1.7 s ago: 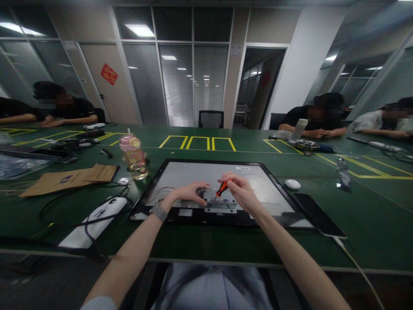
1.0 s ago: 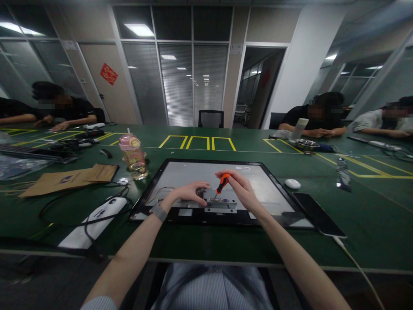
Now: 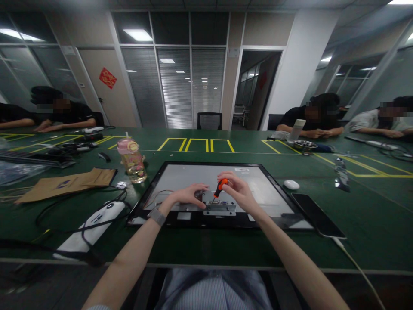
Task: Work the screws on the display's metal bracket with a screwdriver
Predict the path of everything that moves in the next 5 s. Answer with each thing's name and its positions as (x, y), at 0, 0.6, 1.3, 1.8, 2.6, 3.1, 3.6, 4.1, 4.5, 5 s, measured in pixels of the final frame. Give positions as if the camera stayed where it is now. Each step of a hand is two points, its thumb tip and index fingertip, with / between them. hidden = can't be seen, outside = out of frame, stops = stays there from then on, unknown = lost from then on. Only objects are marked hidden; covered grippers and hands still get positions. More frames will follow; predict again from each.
right hand: (223, 186)/(218, 180) (223, 184)/(219, 174) (225, 183)/(219, 174) (226, 183)/(220, 168) (225, 183)/(221, 182) (229, 179)/(222, 175) (229, 180)/(220, 177) (225, 183)/(220, 172) stops

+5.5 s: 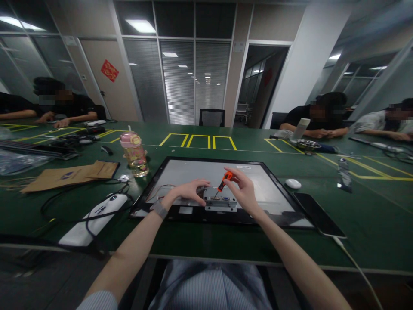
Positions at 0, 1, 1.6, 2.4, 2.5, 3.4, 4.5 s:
right hand: (226, 180)/(224, 168) (228, 178)/(225, 178) (232, 174)/(226, 170) (231, 175)/(224, 170) (231, 175)/(223, 170) (231, 177)/(225, 175) (227, 178)/(226, 171)

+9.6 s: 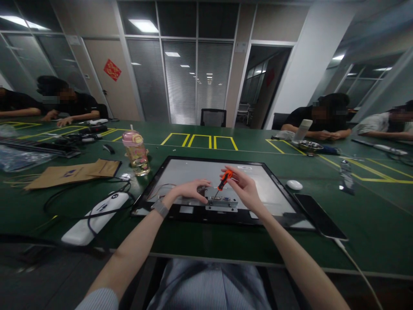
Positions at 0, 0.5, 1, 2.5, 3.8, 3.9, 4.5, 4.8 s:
right hand: (228, 180)/(225, 167) (227, 181)/(225, 170) (227, 181)/(225, 171) (229, 181)/(224, 167) (229, 181)/(225, 166) (227, 181)/(225, 169) (225, 183)/(226, 179) (231, 178)/(223, 173)

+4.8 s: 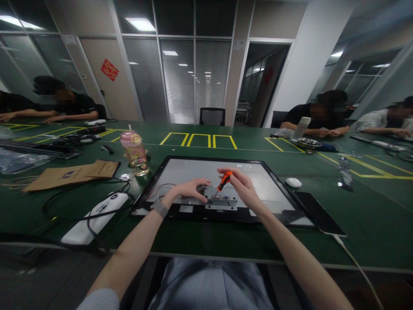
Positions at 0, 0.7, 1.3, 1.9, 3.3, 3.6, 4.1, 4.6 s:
orange and black screwdriver: (222, 184) (221, 185) (238, 179) stops
right hand: (230, 177)/(222, 172) (229, 179)/(222, 169) (238, 172)/(239, 162) (234, 174)/(233, 165) (234, 179)/(233, 169) (238, 178)/(233, 167) (240, 173)/(236, 172) (240, 176)/(237, 166)

